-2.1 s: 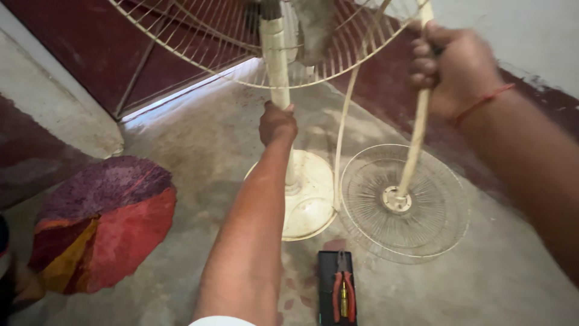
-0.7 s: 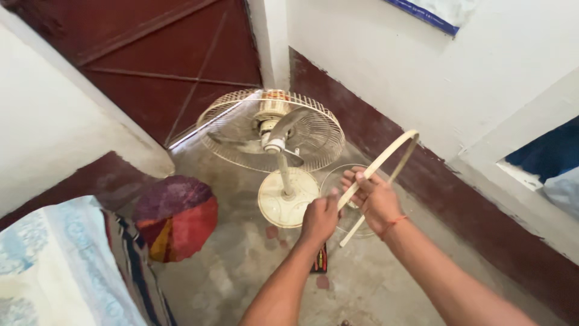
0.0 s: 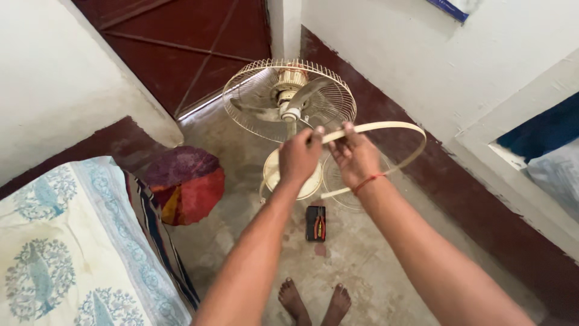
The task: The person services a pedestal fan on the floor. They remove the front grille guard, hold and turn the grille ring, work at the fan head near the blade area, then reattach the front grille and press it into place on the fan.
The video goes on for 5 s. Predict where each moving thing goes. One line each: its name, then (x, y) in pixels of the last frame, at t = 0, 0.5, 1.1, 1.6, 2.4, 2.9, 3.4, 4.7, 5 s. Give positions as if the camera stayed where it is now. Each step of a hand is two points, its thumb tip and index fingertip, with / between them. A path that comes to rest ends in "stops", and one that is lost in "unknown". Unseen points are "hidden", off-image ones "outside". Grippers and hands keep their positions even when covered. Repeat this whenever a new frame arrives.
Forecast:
cream plastic grille clamp ring: (348, 158) (306, 157) (276, 139) (251, 123) (222, 98) (255, 107) (280, 95) (292, 116) (293, 107)
left hand: (321, 128)/(315, 140) (298, 129)/(290, 131) (275, 110)/(270, 106) (304, 140)/(303, 143) (300, 142)/(304, 139) (235, 160)/(233, 158) (239, 148)/(236, 145) (230, 106)/(223, 100) (226, 93)/(225, 87)
right hand: (350, 127)/(344, 128) (329, 123)/(321, 133) (295, 122)/(294, 110) (296, 106)/(296, 97) (308, 103)/(308, 89) (344, 115)/(347, 110) (341, 95)/(346, 84) (348, 111)/(347, 99) (350, 104)/(351, 93)

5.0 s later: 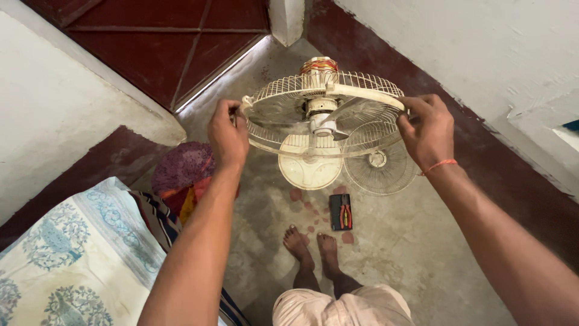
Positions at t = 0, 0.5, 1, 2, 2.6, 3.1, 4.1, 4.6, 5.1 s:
cream plastic grille clamp ring: (327, 123) (329, 121) (332, 114) (330, 113) (334, 108) (330, 114) (332, 109) (334, 125) (349, 149)
left hand: (240, 111)/(237, 104) (242, 100)/(240, 92) (245, 95)/(243, 90) (245, 94)/(243, 87) (247, 91)/(246, 85) (242, 93)/(240, 88) (244, 96)/(241, 89) (260, 107)/(257, 100) (299, 125)/(303, 113)
right hand: (401, 115)/(401, 100) (406, 106)/(409, 94) (412, 100)/(415, 88) (410, 97)/(413, 86) (415, 93)/(418, 82) (414, 94)/(415, 83) (415, 92)/(418, 82) (404, 107)/(405, 94) (400, 126)/(392, 118)

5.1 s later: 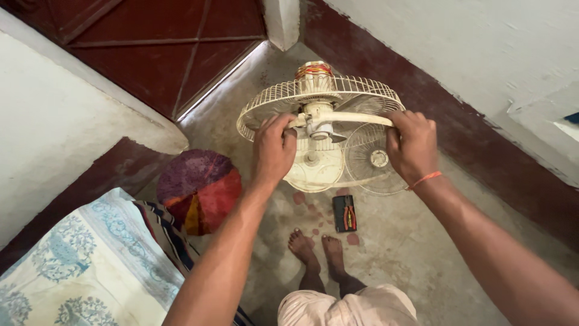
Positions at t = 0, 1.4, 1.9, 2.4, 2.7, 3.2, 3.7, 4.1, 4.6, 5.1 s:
cream plastic grille clamp ring: (342, 152) (358, 167) (352, 163) (380, 182) (377, 192) (377, 234) (420, 282) (432, 255) (442, 246) (392, 253)
left hand: (290, 131)/(295, 118) (350, 137)/(350, 122) (354, 144)/(351, 131) (371, 157)/(371, 141) (371, 171)/(373, 149) (394, 190)/(387, 177) (422, 229)/(418, 210) (453, 247)/(429, 229) (458, 249)/(430, 235) (372, 210)/(377, 202)
right hand: (391, 128)/(383, 120) (367, 130)/(361, 122) (404, 135)/(410, 145) (389, 158)/(386, 150) (397, 156)/(390, 154) (401, 177)/(400, 171) (434, 212)/(434, 206) (441, 220)/(437, 215) (441, 224)/(434, 216) (498, 215)/(423, 204)

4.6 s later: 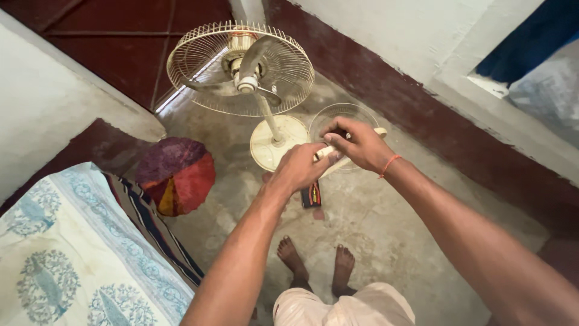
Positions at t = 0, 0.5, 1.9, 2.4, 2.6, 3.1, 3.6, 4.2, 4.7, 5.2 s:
cream plastic grille clamp ring: (333, 158) (317, 190) (328, 192) stops
left hand: (339, 155)/(328, 154) (293, 148)/(304, 146) (291, 182)/(304, 179) (286, 180)/(297, 177) stops
right hand: (328, 138)/(326, 134) (381, 131)/(325, 131) (335, 167)/(309, 174) (324, 165)/(306, 171) (321, 167)/(303, 173) (304, 189)/(304, 184) (304, 193)/(303, 189) (312, 176)/(301, 180) (306, 189)/(309, 189) (304, 183)/(304, 183)

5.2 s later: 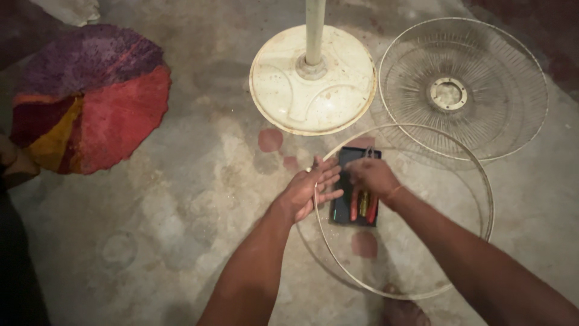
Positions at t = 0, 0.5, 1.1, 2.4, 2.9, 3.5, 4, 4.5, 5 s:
cream plastic grille clamp ring: (404, 210) (404, 209) (404, 209) (411, 209) (412, 209) (422, 213) (427, 219) (442, 158) hidden
left hand: (319, 156)/(333, 160) (323, 154)/(337, 160) (324, 154)/(340, 159) (334, 149)/(349, 154) (333, 142)/(349, 147) (340, 134)/(359, 142) (351, 139)/(368, 157) (393, 83)/(398, 117) unknown
right hand: (347, 171)/(346, 173) (406, 139)/(359, 154) (421, 142)/(365, 154) (361, 196)/(362, 202) (383, 152)/(356, 156) (372, 170)/(361, 179) (365, 160)/(357, 165) (553, 66)/(432, 61) unknown

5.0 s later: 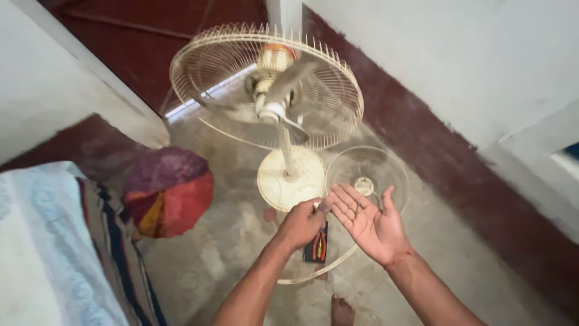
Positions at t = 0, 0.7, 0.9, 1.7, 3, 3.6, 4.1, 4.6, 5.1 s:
cream plastic grille clamp ring: (324, 235) (280, 193) (256, 179) (249, 174) (266, 115) (262, 94) (259, 82) (256, 80) (256, 77)
left hand: (329, 203)/(327, 211) (293, 163)/(286, 179) (291, 148)/(282, 158) (254, 77)/(289, 96) (230, 95)/(236, 83) (207, 76)/(214, 62) (186, 60)/(193, 41) (183, 57)/(191, 38) (185, 50)/(192, 31)
right hand: (392, 183)/(339, 185) (313, 168)/(303, 163) (289, 161)/(293, 148) (259, 132)/(263, 119) (310, 103)/(318, 94) (330, 83)/(340, 68) (336, 63)/(347, 51) (338, 57)/(349, 46) (339, 50)/(352, 38)

